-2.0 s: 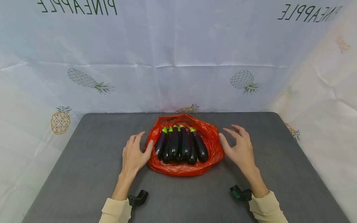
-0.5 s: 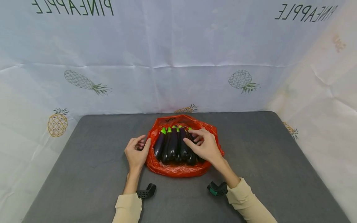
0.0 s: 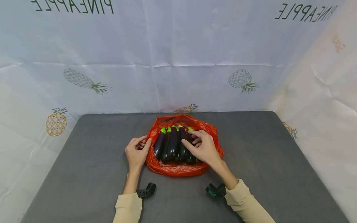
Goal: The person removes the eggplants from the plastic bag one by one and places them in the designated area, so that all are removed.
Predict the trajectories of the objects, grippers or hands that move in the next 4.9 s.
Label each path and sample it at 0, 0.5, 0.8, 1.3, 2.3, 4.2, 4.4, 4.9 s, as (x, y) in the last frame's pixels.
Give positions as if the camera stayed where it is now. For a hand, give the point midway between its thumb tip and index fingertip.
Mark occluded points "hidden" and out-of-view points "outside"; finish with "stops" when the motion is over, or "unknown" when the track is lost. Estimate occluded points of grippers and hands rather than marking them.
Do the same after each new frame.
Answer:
dark purple eggplant: (184, 143) (184, 143) (184, 142) (184, 142) (187, 131) (219, 124) (222, 125) (224, 129)
right hand: (185, 138) (184, 139) (183, 141) (183, 141) (189, 135) (223, 124) (226, 125) (227, 128)

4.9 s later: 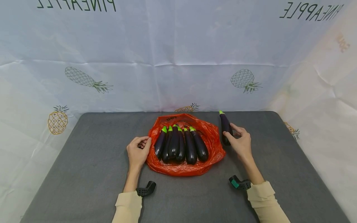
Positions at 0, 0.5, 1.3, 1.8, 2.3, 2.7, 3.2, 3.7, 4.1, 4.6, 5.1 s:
right hand: (229, 128) (228, 131) (227, 133) (227, 132) (226, 132) (226, 131) (225, 126) (214, 129) (201, 135) (187, 143) (176, 149)

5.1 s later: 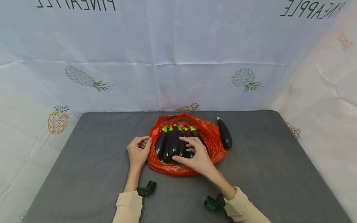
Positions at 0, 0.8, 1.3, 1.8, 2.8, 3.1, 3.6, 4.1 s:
dark purple eggplant: (174, 142) (174, 142) (175, 140) (175, 138) (176, 137) (176, 137) (179, 131) (188, 124)
right hand: (176, 149) (170, 148) (172, 146) (176, 144) (178, 143) (180, 143) (184, 139) (193, 133)

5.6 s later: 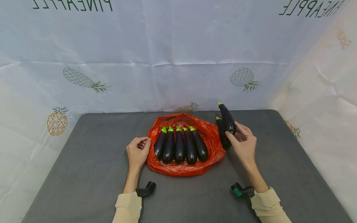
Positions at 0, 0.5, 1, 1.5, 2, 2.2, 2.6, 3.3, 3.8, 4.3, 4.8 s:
dark purple eggplant: (228, 119) (234, 123) (236, 127) (234, 130) stops
right hand: (232, 127) (239, 131) (242, 135) (240, 138) (239, 138) (239, 139) (239, 138) (241, 138) (238, 136) (227, 138) (218, 141)

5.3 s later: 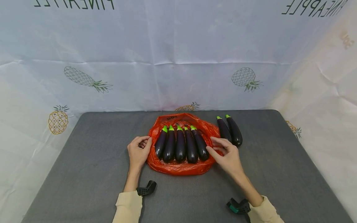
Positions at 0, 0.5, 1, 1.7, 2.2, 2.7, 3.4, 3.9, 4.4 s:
right hand: (210, 146) (206, 148) stops

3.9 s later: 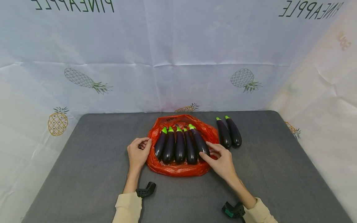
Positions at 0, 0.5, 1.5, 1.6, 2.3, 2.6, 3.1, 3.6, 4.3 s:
dark purple eggplant: (200, 141) (199, 139) (208, 133) (209, 132) (222, 126) (228, 125) (237, 124) (243, 125) (245, 129)
right hand: (203, 150) (204, 149) (213, 143) (215, 142) (228, 135) (234, 133) (243, 130) (249, 131) (251, 135)

